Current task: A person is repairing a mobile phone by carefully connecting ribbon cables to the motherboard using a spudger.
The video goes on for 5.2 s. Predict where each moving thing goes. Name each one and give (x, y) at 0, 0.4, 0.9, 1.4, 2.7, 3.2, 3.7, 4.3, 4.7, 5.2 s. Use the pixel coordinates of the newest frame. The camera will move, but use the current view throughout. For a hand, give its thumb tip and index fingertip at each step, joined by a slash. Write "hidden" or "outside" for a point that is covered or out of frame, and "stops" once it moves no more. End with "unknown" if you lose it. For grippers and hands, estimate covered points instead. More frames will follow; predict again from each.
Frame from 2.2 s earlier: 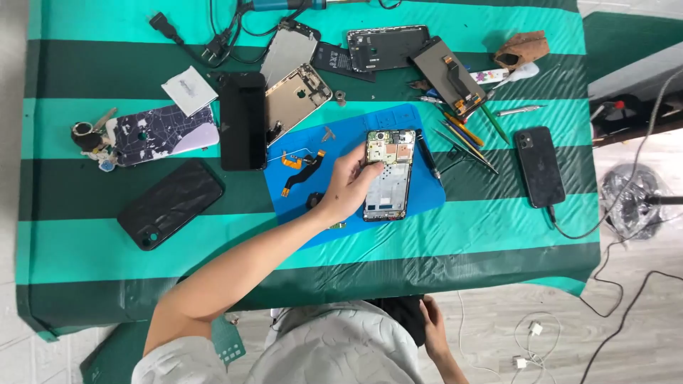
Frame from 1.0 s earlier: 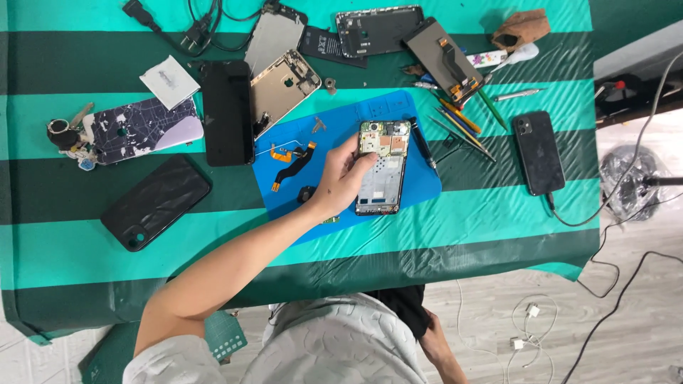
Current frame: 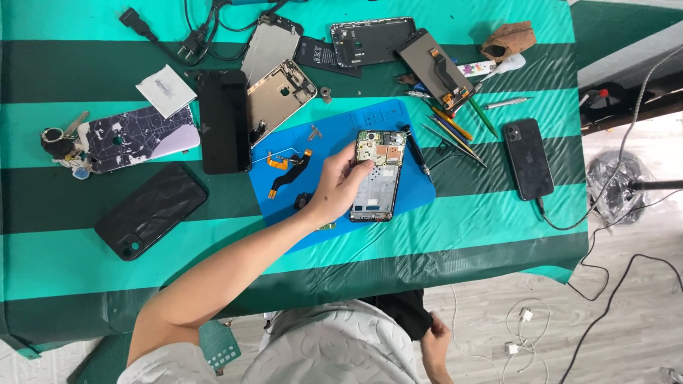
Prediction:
open phone chassis with motherboard: (377, 176) (378, 176) (378, 178) (378, 179) (378, 177) (374, 177) (376, 177) (364, 167) (323, 130) (370, 167)
left hand: (373, 161)/(381, 144) (373, 163)/(381, 145) (374, 163)/(383, 145) (376, 165)/(384, 148) (375, 163)/(384, 152) (372, 162)/(381, 147) (372, 161)/(382, 150) (352, 153)/(359, 141) (321, 130)/(309, 97) (366, 171)/(374, 140)
right hand: (424, 319)/(429, 330) (415, 314)/(411, 321) (410, 309)/(413, 293) (395, 331)/(409, 302) (407, 321)/(404, 319) (408, 314)/(402, 309) (407, 311)/(402, 305) (421, 327)/(420, 330) (435, 167)/(438, 163) (397, 219)/(405, 112)

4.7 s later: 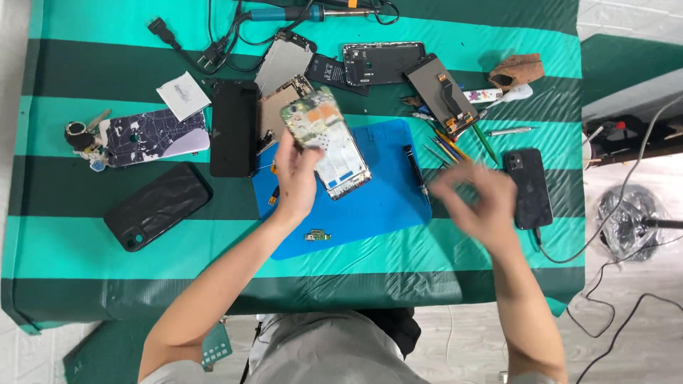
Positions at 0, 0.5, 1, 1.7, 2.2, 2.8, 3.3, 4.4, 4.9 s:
open phone chassis with motherboard: (327, 143) (368, 182) (369, 182) (380, 180) (363, 193) stops
left hand: (323, 144)/(314, 112) (362, 187)/(373, 158) (360, 189)/(365, 148) (300, 136)/(300, 116) (286, 128)/(282, 105) (306, 146)/(327, 119) (296, 150)/(301, 146) (427, 347)/(434, 343) (444, 381)/outside
right hand: (429, 189)/(433, 185) (388, 236)/(402, 135) (377, 240)/(384, 154) (391, 242)/(396, 144) (375, 249)/(370, 155) (400, 170)/(404, 142) (403, 168)/(401, 149) (401, 164)/(396, 147) (401, 166)/(395, 149)

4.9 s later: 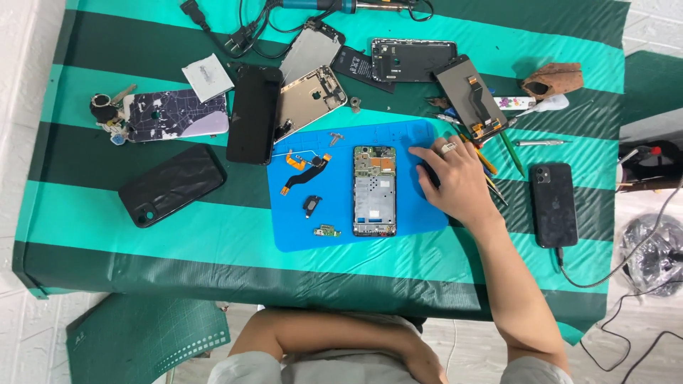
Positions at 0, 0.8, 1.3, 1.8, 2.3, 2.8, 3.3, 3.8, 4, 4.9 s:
left hand: outside outside outside/(426, 374) outside/(421, 383) outside (437, 375)/(438, 375) (322, 171)/(323, 163) (320, 161)/(317, 160) (320, 159)/(314, 159) (313, 144)/(307, 154)

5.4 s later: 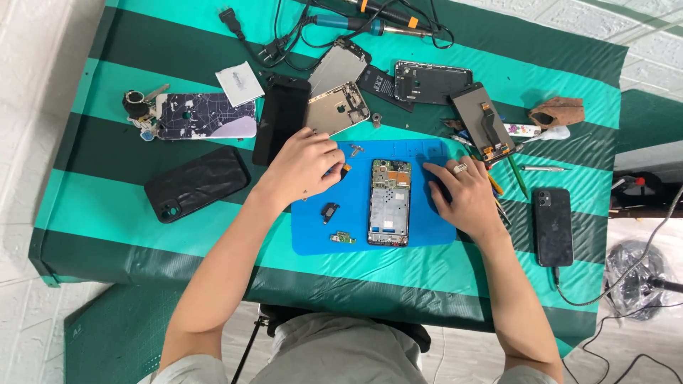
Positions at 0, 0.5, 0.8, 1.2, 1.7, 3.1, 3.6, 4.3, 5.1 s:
left hand: (341, 159)/(333, 166) (342, 159)/(338, 164) (343, 160)/(339, 165) (352, 166)/(346, 171) (357, 171)/(351, 175) (356, 159)/(349, 163) (358, 162)/(353, 163) (361, 168)/(356, 172) (358, 163)/(358, 166)

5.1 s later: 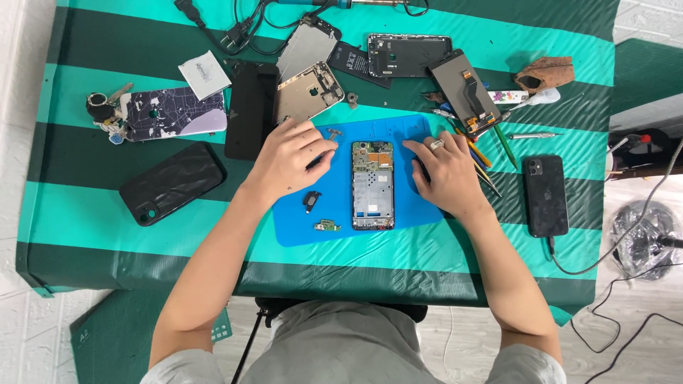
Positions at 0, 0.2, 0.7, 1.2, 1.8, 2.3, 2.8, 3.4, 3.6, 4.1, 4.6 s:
small black camera module: hidden hidden hidden hidden (357, 167) (357, 164) (362, 164) (371, 175) (372, 175) (368, 163) (370, 164)
left hand: (333, 147)/(334, 150) (334, 148)/(335, 150) (331, 143)/(332, 146) (333, 146)/(335, 149) (355, 164)/(353, 169) (355, 163)/(351, 170) (358, 163)/(354, 171) (363, 161)/(359, 177) (365, 159)/(362, 173) (349, 162)/(357, 163) (350, 164)/(360, 169)
right hand: (414, 161)/(409, 147) (415, 161)/(408, 147) (415, 160)/(409, 146) (415, 160)/(410, 145) (414, 160)/(410, 143) (414, 160)/(410, 145) (413, 157)/(414, 140) (371, 184)/(370, 181) (373, 181)/(373, 179) (374, 166)/(370, 167) (374, 166)/(370, 167)

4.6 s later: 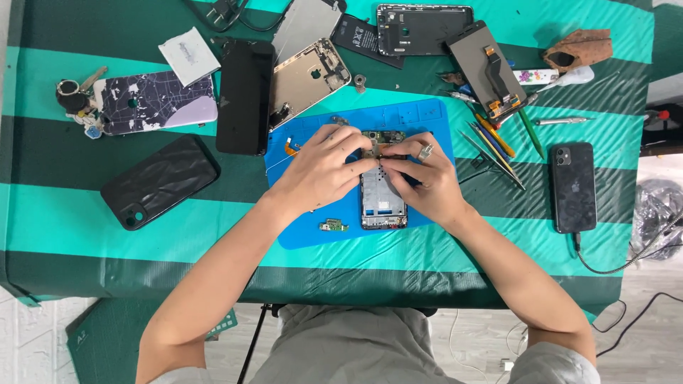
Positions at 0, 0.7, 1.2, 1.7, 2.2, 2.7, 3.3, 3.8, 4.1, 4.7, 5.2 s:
black ribbon cable with orange ends: hidden hidden hidden hidden (323, 155) (323, 155) (317, 156) (311, 149) (318, 152) (359, 165) (380, 185)
left hand: (358, 159)/(370, 165) (361, 158)/(368, 168) (369, 160)/(368, 171) (359, 158)/(364, 171) (315, 125)/(337, 124) (313, 142)/(317, 140) (330, 152)/(331, 145) (334, 142)/(338, 142) (320, 121)/(323, 116) (347, 142)/(350, 133) (371, 166)/(378, 159)
right hand: (385, 162)/(381, 163) (386, 164)/(383, 145) (387, 165)/(387, 141) (389, 165)/(389, 139) (389, 162)/(386, 143) (389, 163)/(383, 149) (400, 158)/(396, 144) (405, 155)/(401, 141) (404, 155)/(401, 141) (403, 163)/(396, 159) (380, 193)/(387, 176)

